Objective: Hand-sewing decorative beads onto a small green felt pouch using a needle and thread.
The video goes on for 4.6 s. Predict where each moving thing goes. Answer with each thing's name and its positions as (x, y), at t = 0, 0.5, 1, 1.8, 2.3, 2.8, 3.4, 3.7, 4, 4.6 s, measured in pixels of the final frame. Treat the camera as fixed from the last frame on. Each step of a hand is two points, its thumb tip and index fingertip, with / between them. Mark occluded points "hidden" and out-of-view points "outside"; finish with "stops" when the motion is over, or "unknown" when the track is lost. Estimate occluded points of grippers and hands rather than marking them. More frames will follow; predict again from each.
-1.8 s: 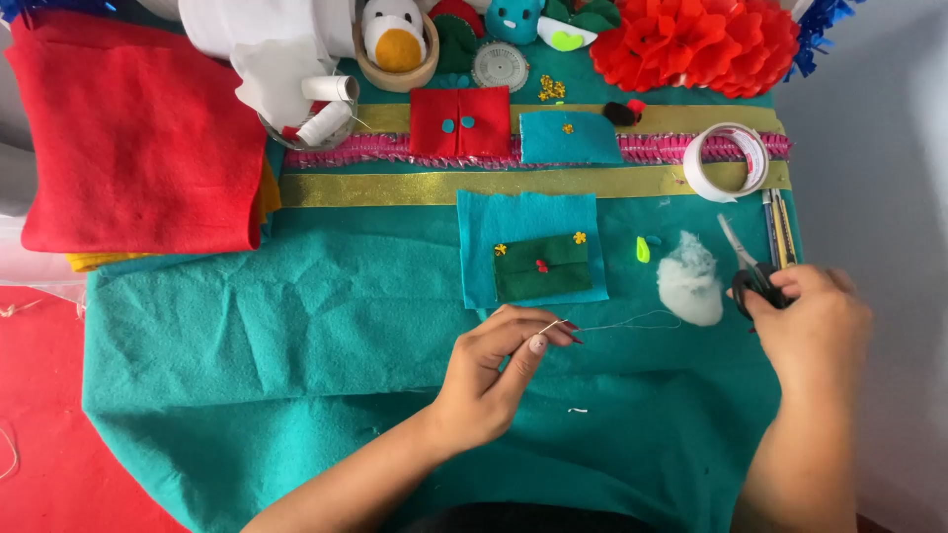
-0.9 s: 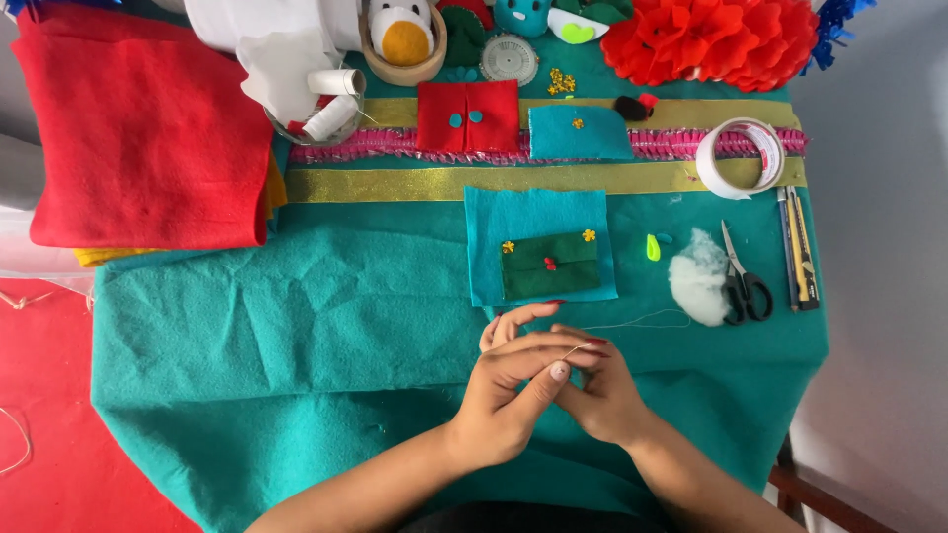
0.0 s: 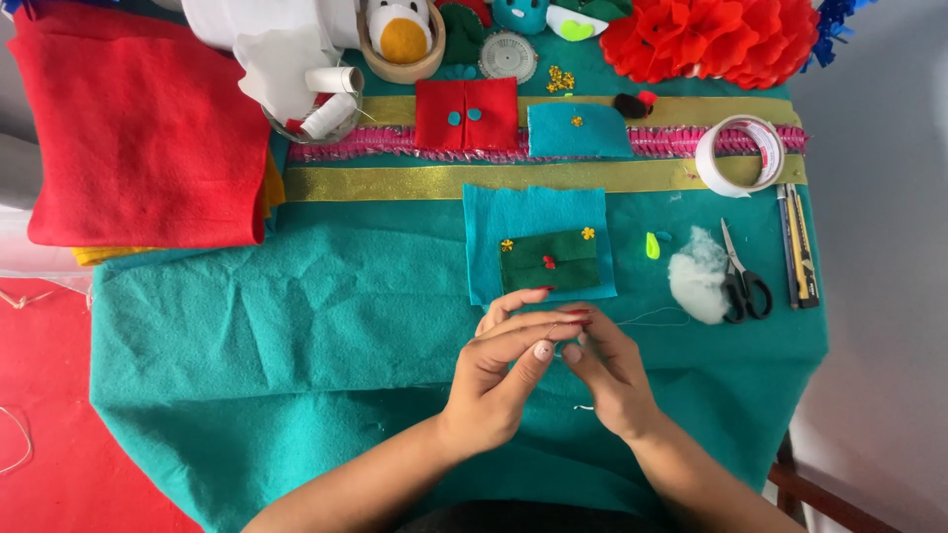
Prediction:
sewing needle: (566, 329) (557, 331) (549, 333) (546, 329) (545, 329) (546, 329) (547, 329) (546, 328) (545, 328) (554, 336)
left hand: (551, 345)/(577, 330) (550, 348)/(576, 333) (547, 344)/(563, 355) (542, 339)/(557, 370) (542, 340)/(557, 369) (543, 338)/(560, 367) stops
right hand: (566, 346)/(548, 317) (562, 337)/(560, 344) (582, 337)/(575, 336) (572, 347)/(569, 345) (572, 348)/(567, 344) stops

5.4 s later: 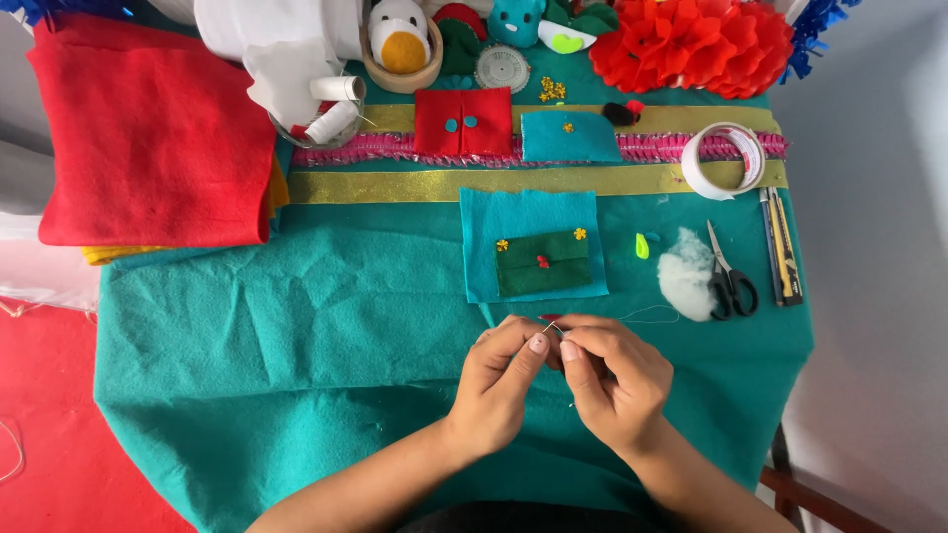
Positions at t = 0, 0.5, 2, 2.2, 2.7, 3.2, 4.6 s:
sewing needle: (547, 329) (546, 332) (536, 311) (531, 301) (540, 307) (536, 308) (556, 319)
length of white thread: (637, 312) (635, 314) (643, 313) (644, 314) (645, 312) (649, 313) (657, 313)
left hand: (544, 338)/(561, 365) (542, 340)/(561, 365) (535, 323)/(549, 313) (535, 313)/(552, 314) (543, 317)/(554, 313) (530, 312)/(556, 306) (554, 333)/(560, 367)
right hand: (570, 343)/(564, 340) (567, 346)/(562, 340) (548, 331)/(551, 327) (551, 337)/(550, 321) (550, 333)/(546, 329) (562, 323)/(557, 327) (572, 328)/(570, 339)

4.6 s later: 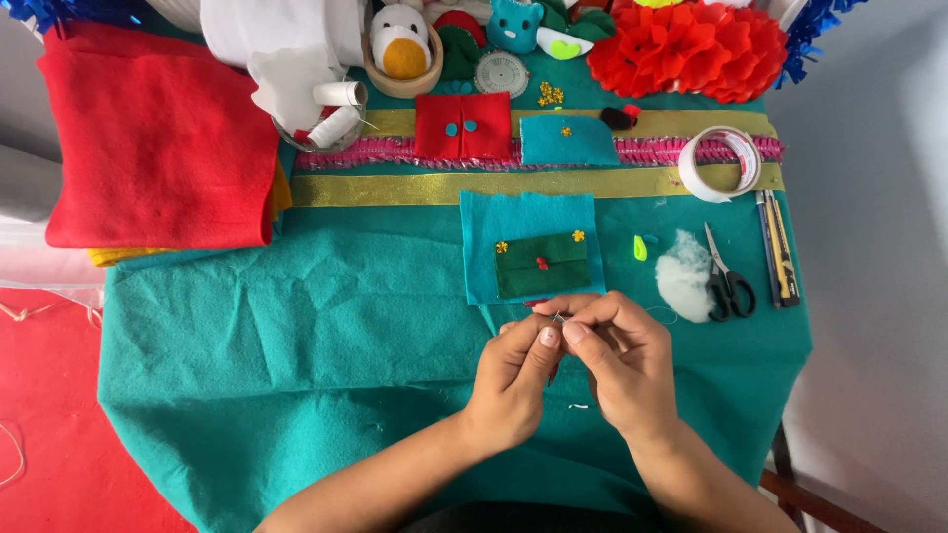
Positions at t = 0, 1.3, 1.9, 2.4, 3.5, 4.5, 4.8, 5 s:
sewing needle: (555, 318) (559, 324) (562, 324) (563, 325) (520, 306) (550, 314) (559, 317) (563, 318)
length of white thread: (655, 311) (658, 314) (660, 312) (659, 313) (567, 328) (576, 328) (573, 327) (575, 317)
left hand: (553, 331)/(560, 365) (558, 333)/(555, 373) (560, 332)/(554, 373) (560, 333)/(555, 375) (525, 309)/(542, 336) (568, 332)/(585, 324) (571, 330)/(587, 332) (568, 322)/(585, 329)
right hand: (571, 327)/(569, 337) (575, 333)/(574, 338) (572, 332)/(574, 340) (572, 332)/(571, 335) (618, 270)/(608, 274) (574, 317)/(578, 312) (566, 319)/(560, 317) (582, 306)/(564, 298)

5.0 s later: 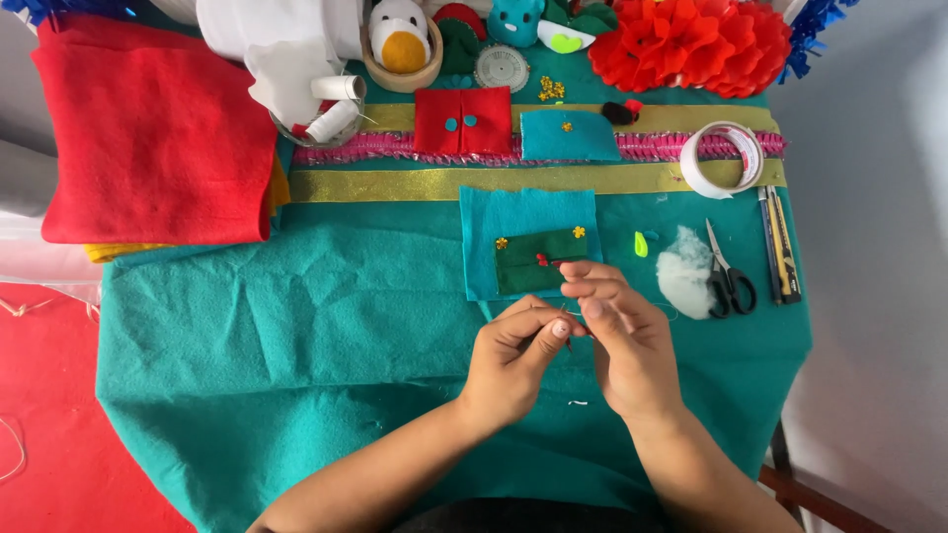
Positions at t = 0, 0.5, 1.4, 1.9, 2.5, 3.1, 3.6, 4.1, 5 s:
sewing needle: (563, 315) (525, 281) (550, 301) (571, 319) (553, 301) (566, 314) (561, 299) (549, 293) (559, 301)
left hand: (568, 319)/(586, 327) (530, 289)/(551, 301) (551, 307)/(570, 329) (571, 326)/(577, 356) (558, 310)/(578, 332) (567, 317)/(576, 342) (551, 304)/(568, 330) (543, 302)/(567, 312) (562, 311)/(555, 305)
right hand: (582, 303)/(564, 295) (602, 282)/(598, 270) (570, 325)/(578, 333) (581, 299)/(587, 314) (597, 279)/(580, 283) (565, 300)/(557, 303) (595, 288)/(590, 278) (583, 288)/(583, 284) (578, 289)/(578, 281)

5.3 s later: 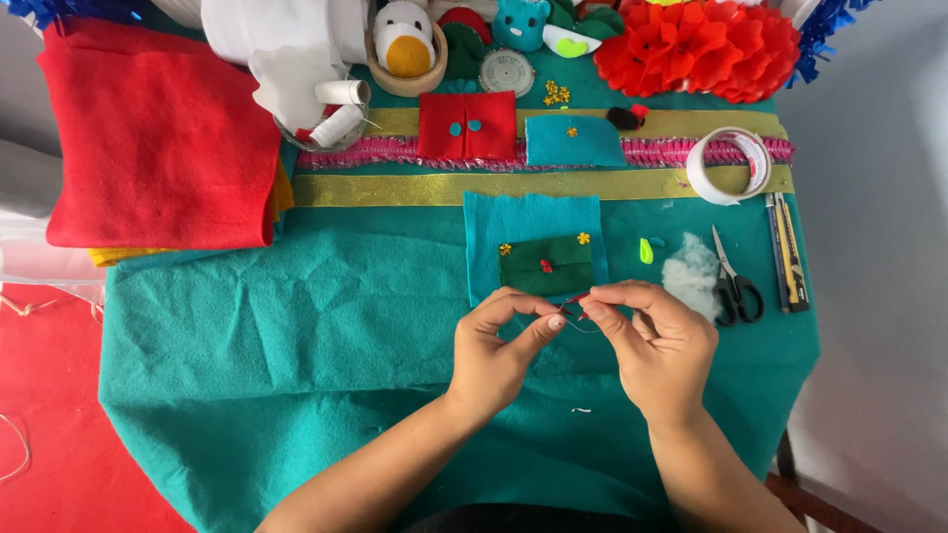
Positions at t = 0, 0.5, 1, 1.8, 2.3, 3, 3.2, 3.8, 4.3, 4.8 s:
length of white thread: (582, 329) (607, 326) (611, 328) (612, 328) (616, 328) (616, 327) (616, 327) (609, 329) (581, 331) (582, 332)
left hand: (561, 318)/(557, 314) (570, 325)/(564, 321) (564, 323)/(562, 322) (562, 317)/(560, 318) (564, 315)/(561, 317) (566, 317)/(563, 319) (564, 315)/(562, 317) (551, 306)/(552, 318) (539, 301)/(538, 321) (551, 308)/(549, 310)
right hand: (587, 297)/(589, 289) (582, 305)/(642, 242) (584, 315)/(647, 240) (586, 320)/(646, 234) (590, 320)/(650, 236) (592, 319)/(653, 234) (592, 319)/(653, 234) (585, 315)/(646, 227) (580, 310)/(629, 232) (593, 298)/(638, 233)

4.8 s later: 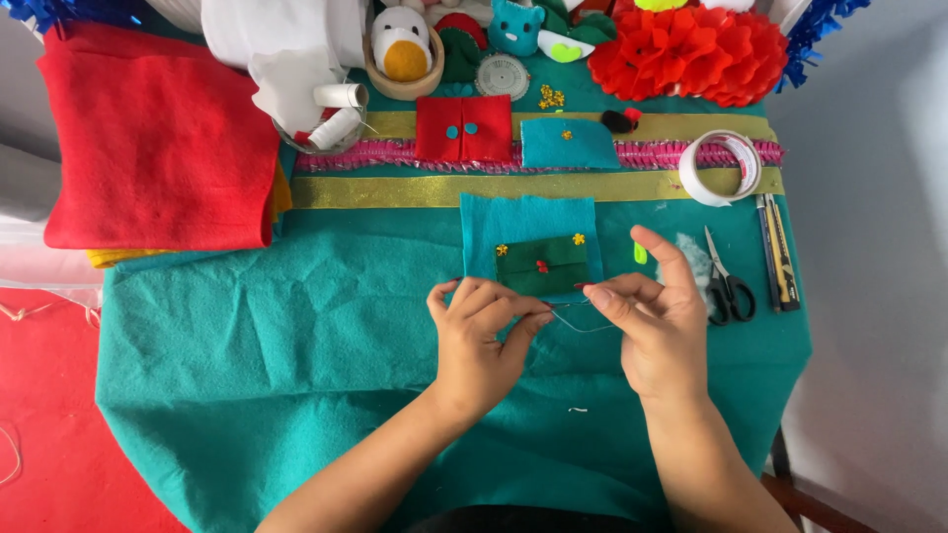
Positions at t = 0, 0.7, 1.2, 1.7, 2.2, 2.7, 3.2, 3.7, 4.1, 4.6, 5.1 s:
sewing needle: (550, 308) (550, 286) (528, 289) (529, 289) (545, 303) (563, 317) stops
length of white thread: (579, 329) (574, 318) (567, 323) (544, 310) (573, 326) (572, 328) (570, 326) stops
left hand: (548, 305)/(546, 308) (563, 310)/(563, 307) (537, 301)/(539, 308) (529, 297)/(527, 307) (544, 309)/(543, 315) (560, 320)/(558, 319) stops
right hand: (589, 296)/(633, 231) (567, 309)/(624, 240) (568, 302)/(616, 239) (553, 307)/(544, 283) (589, 295)/(584, 302) (578, 309)/(573, 316) (579, 310)/(575, 317) (578, 310)/(575, 317) (571, 310)/(565, 310) (581, 314)/(576, 317) (582, 318)/(576, 327)

